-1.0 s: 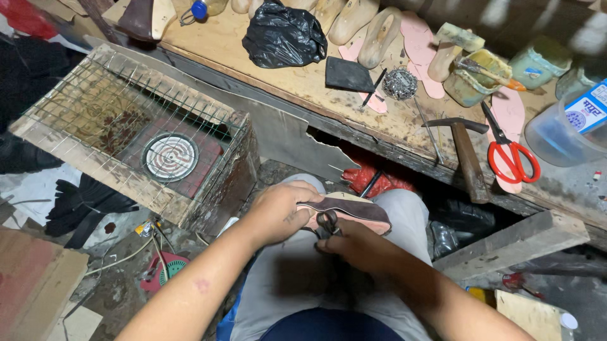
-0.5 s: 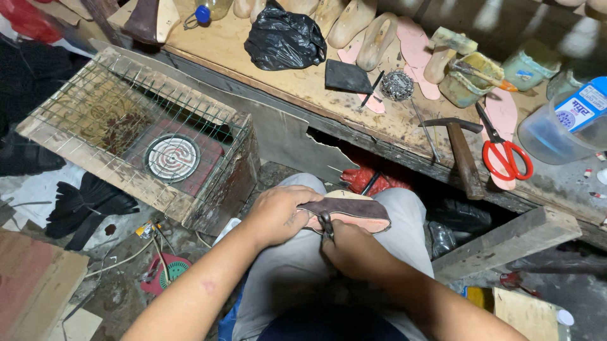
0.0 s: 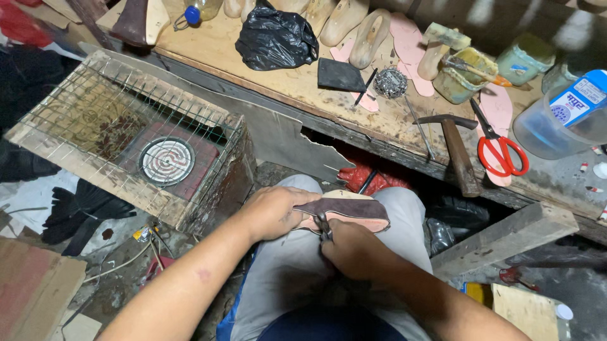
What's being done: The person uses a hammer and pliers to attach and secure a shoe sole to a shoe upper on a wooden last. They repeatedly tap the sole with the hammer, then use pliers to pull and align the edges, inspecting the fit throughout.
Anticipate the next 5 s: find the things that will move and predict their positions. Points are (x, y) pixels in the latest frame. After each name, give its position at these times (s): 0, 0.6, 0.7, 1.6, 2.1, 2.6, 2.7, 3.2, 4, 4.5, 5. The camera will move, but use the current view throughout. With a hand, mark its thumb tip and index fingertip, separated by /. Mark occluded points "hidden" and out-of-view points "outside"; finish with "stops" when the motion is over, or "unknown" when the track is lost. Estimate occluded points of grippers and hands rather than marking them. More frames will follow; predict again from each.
purple-brown shoe on a wooden last: (340, 210) (340, 210) (339, 209) (297, 172) (295, 178) (286, 158) (286, 159) (279, 140) (305, 163) (317, 176) (266, 136)
metal lasting pliers: (323, 228) (324, 241) (326, 243) (362, 195) (359, 189) (343, 205) (349, 194) (373, 164) (323, 182) (326, 207) (352, 179)
left hand: (301, 214)/(317, 195) (312, 206)/(316, 193) (310, 208)/(315, 190) (279, 160)/(269, 128) (250, 146)/(249, 112) (279, 166)/(282, 146) (276, 164)/(284, 145) (258, 132)/(277, 125) (296, 154)/(313, 159) (310, 173)/(326, 179) (250, 124)/(266, 122)
right hand: (327, 242)/(333, 236) (325, 256)/(336, 245) (331, 262)/(339, 250) (338, 205)/(348, 196) (350, 194)/(333, 186) (322, 219)/(327, 198) (332, 204)/(334, 191) (362, 177)/(367, 161) (313, 203)/(299, 168) (313, 229)/(310, 208) (332, 191)/(332, 175)

